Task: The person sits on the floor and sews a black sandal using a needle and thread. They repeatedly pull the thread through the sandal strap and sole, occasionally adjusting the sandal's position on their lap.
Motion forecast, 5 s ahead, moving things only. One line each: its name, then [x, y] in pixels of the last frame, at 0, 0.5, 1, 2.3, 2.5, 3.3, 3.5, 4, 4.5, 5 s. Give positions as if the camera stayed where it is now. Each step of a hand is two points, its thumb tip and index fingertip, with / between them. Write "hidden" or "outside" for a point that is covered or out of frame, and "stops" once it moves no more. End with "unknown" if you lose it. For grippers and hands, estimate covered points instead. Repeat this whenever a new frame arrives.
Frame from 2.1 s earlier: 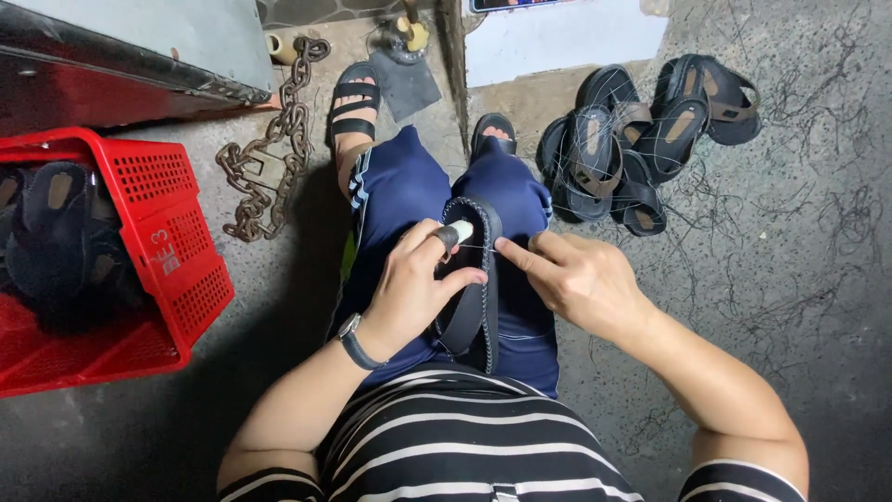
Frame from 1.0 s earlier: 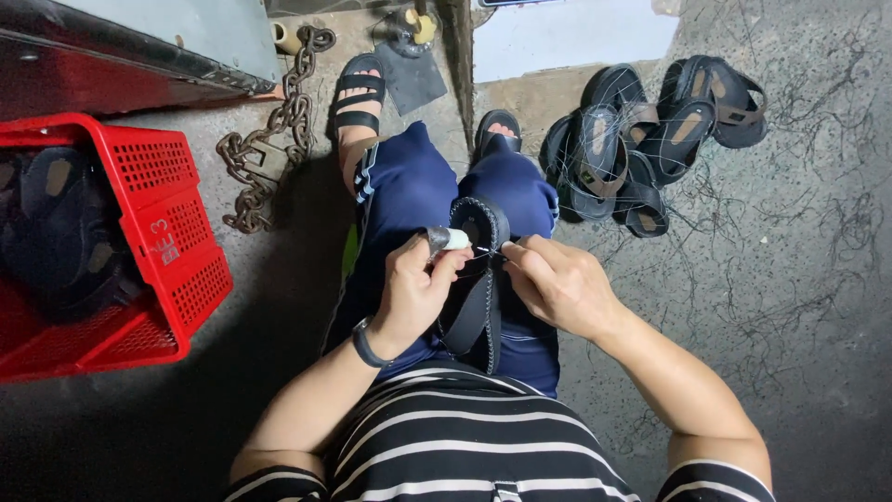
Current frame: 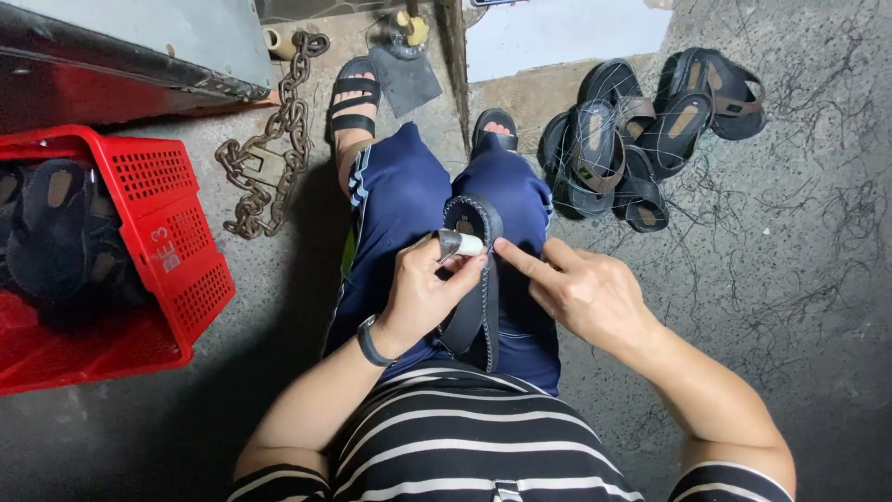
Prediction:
sewing awl needle: [509, 256] [520, 263] [532, 270] [501, 256] stops
light blue thread: [504, 249] [527, 246] [502, 260] hidden hidden [470, 268] [467, 260] [468, 263] [468, 265] [471, 273]
left hand: [482, 259]/[474, 252] [501, 272]/[472, 242] [488, 290]/[468, 255] [473, 270]/[467, 266] [471, 272]/[464, 271] [455, 247]/[454, 242] [459, 243]/[452, 237] [461, 233]/[454, 230] [467, 244]/[456, 248] [476, 254]/[464, 272]
right hand: [540, 269]/[501, 239] [600, 260]/[585, 218] [515, 265]/[508, 266] [531, 270]/[497, 248] [505, 268]/[494, 251] [505, 263]/[497, 258] stops

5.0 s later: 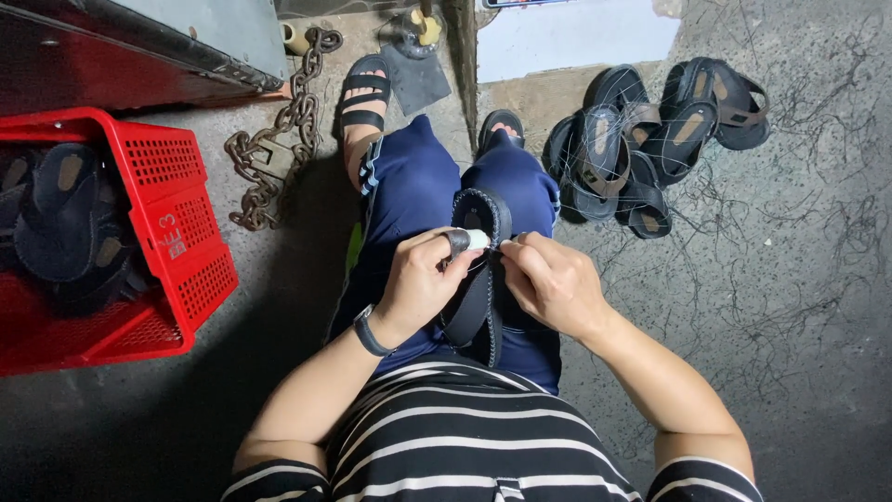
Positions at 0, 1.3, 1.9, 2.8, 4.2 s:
sewing awl needle: [502, 250] [503, 251] [521, 247] [528, 247] [529, 249]
left hand: [484, 246]/[472, 263] [489, 262]/[479, 246] [479, 253]/[466, 237] [485, 257]/[473, 259] [495, 275]/[484, 256]
right hand: [511, 256]/[506, 252] [509, 259]/[505, 254] [521, 261]/[505, 246] [534, 261]/[506, 248] [545, 267]/[508, 246]

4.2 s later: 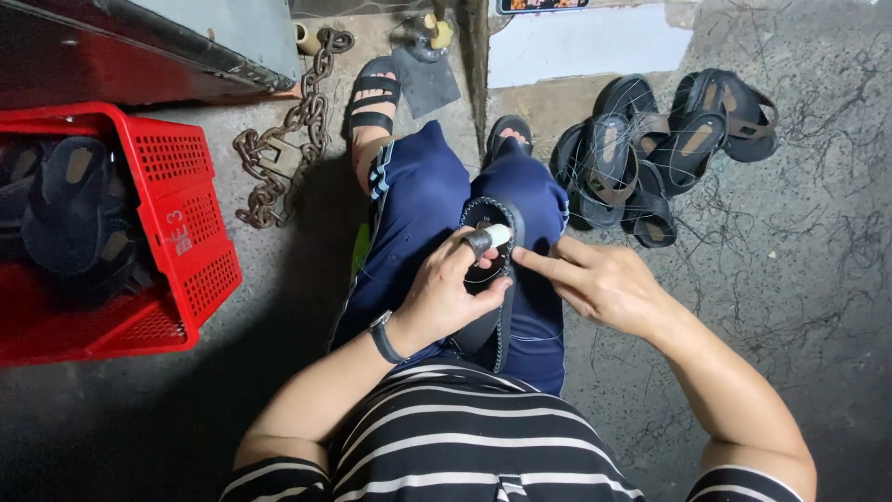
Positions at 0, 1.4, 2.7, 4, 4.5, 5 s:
sewing awl needle: [538, 257] [575, 263] [546, 264] [536, 284] [556, 286] [560, 289]
light blue thread: [485, 276] [489, 271] [490, 270] [506, 268] [533, 270] [538, 271]
right hand: [554, 275]/[518, 253] [548, 265]/[574, 241] [546, 270]/[532, 257] [546, 282]/[535, 275] [550, 298]/[550, 298] [556, 303]/[556, 301]

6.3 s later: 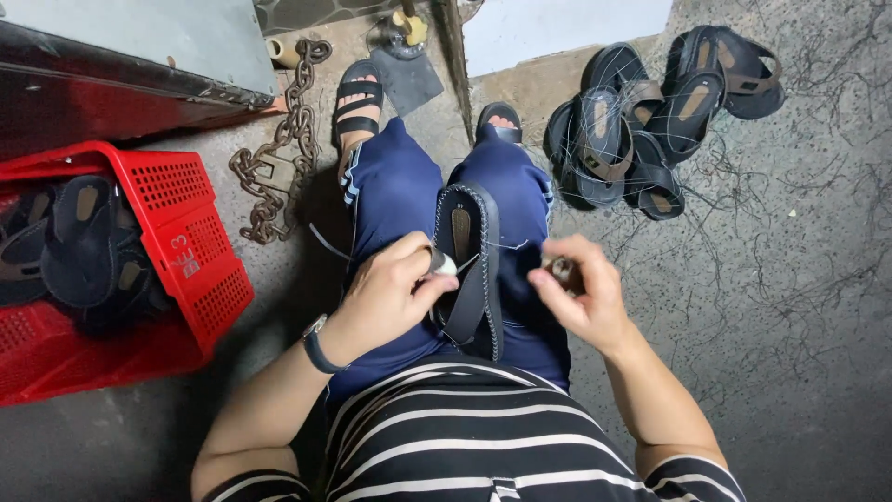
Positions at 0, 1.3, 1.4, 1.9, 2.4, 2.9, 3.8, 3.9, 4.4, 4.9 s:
black flip-flop sandal: [468, 272] [448, 294] [451, 305] [452, 320] [452, 336] [447, 336] [444, 327] [445, 325] [443, 333] [436, 331]
sewing awl needle: [560, 268] [549, 383] [526, 374] [500, 374] [454, 409] [444, 398] [438, 395] [438, 393] [443, 388] [445, 378]
light blue thread: [471, 259] [412, 323] [414, 347] [406, 404] [408, 400] [406, 394] [406, 393] [407, 391] [415, 396] [417, 400]
left hand: [454, 278]/[423, 282] [432, 374]/[394, 339] [449, 393]/[410, 358] [379, 420]/[360, 417] [432, 424]/[413, 359] [422, 422]/[409, 377] [420, 419]/[399, 388] [422, 418]/[403, 381] [429, 428]/[412, 394] [437, 434]/[411, 405]
right hand: [535, 275]/[547, 248] [525, 380]/[540, 353] [503, 373]/[513, 345] [471, 381]/[493, 343] [461, 416]/[444, 403] [456, 403]/[429, 394] [455, 399]/[431, 390] [453, 397]/[431, 388] [464, 395]/[434, 386] [449, 386]/[443, 378]

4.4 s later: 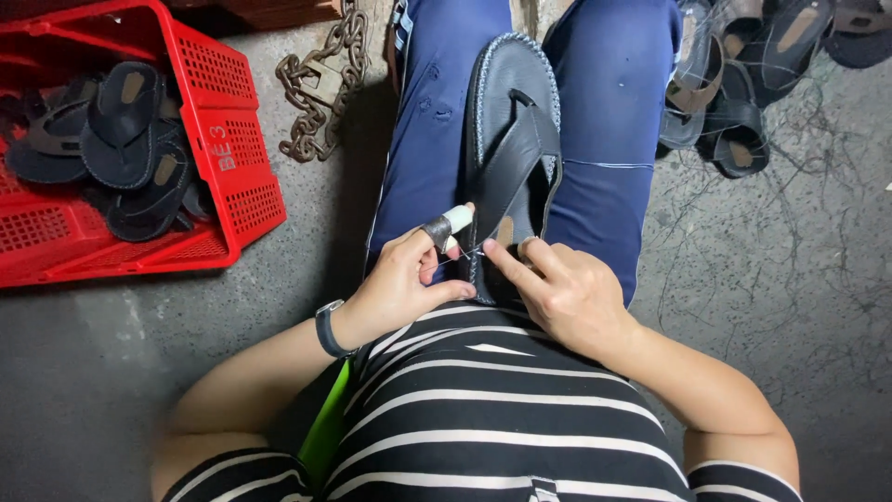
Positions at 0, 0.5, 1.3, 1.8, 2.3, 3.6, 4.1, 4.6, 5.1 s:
light blue thread: [466, 254] [467, 260] [486, 251] [483, 256] [479, 261] [471, 255] [462, 252] [422, 244] [463, 247]
left hand: [479, 293]/[462, 252] [486, 303]/[459, 264] [481, 268]/[475, 223] [516, 292]/[485, 254] [504, 286]/[500, 237] [494, 286]/[481, 210] [456, 265]/[423, 254] [366, 220]/[387, 211] [468, 260]/[451, 236]
right hand: [523, 266]/[489, 245] [501, 265]/[496, 253] [499, 267]/[500, 247] [531, 274]/[505, 247] [519, 270]/[499, 249] [509, 259]/[492, 242] [497, 259]/[496, 250] stops

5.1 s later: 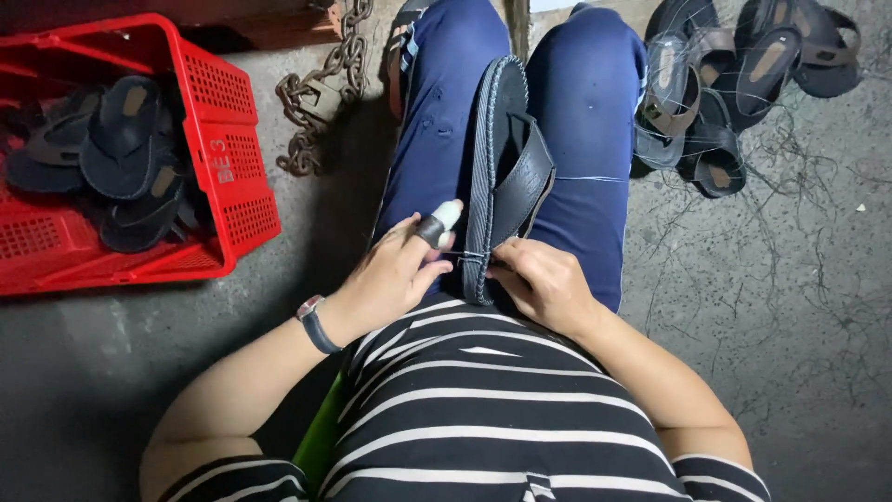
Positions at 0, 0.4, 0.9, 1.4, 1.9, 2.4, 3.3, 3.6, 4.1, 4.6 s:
light blue thread: [459, 254] [476, 256] [467, 262] [477, 260] [452, 258] [454, 260] [451, 245] [446, 243] [449, 248] [449, 252]
left hand: [464, 266]/[447, 243] [448, 272]/[466, 259] [459, 271]/[442, 259] [495, 274]/[499, 219] [471, 282]/[464, 222] [478, 278]/[469, 221] [470, 284]/[450, 223] [434, 229]/[410, 233] [442, 253]/[419, 257] [433, 261]/[426, 268]
right hand: [489, 268]/[491, 252] [491, 271]/[492, 254] [494, 270]/[489, 255] [527, 275]/[500, 249] [503, 271]/[505, 266] [505, 272]/[505, 267] [491, 266]/[480, 235] stops

